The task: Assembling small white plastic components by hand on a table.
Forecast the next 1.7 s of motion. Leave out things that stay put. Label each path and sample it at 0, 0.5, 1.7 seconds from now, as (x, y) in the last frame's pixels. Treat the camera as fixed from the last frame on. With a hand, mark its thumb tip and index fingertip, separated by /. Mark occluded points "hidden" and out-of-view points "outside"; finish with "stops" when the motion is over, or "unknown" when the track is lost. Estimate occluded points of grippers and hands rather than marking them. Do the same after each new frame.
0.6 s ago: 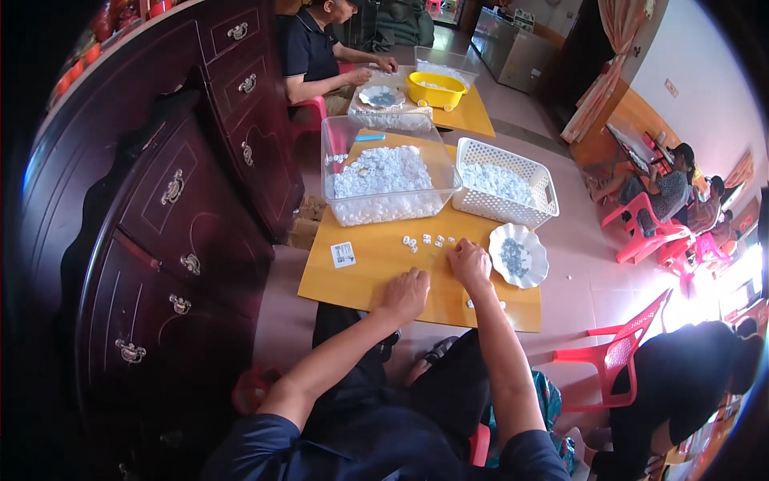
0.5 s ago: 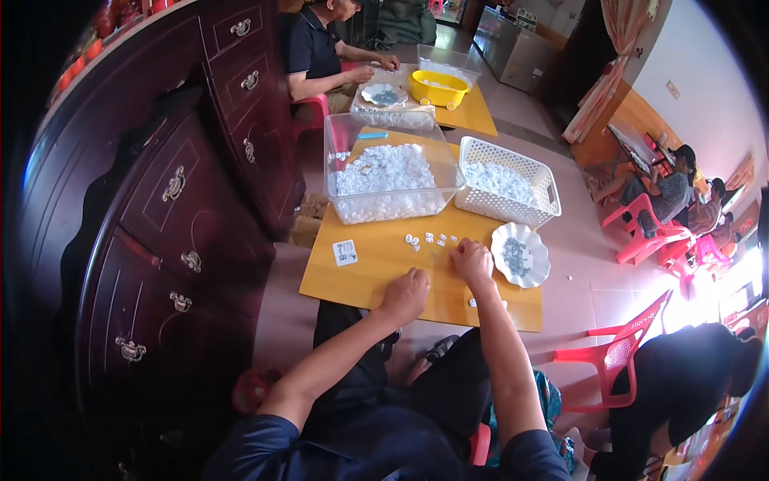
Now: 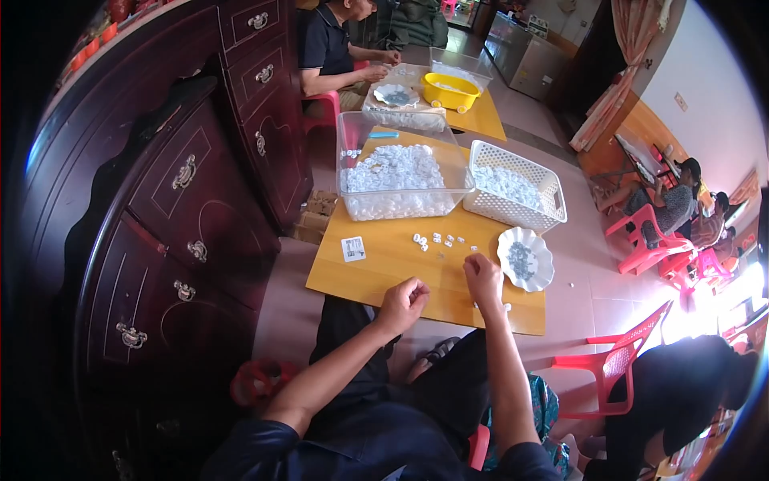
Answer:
small white plastic component: hidden (445, 326) (433, 341)
left hand: (426, 295)/(425, 291) (439, 329)/(441, 326) (424, 332)/(429, 330)
right hand: (468, 265)/(470, 264) (447, 328)/(448, 330) (438, 341)/(435, 339)

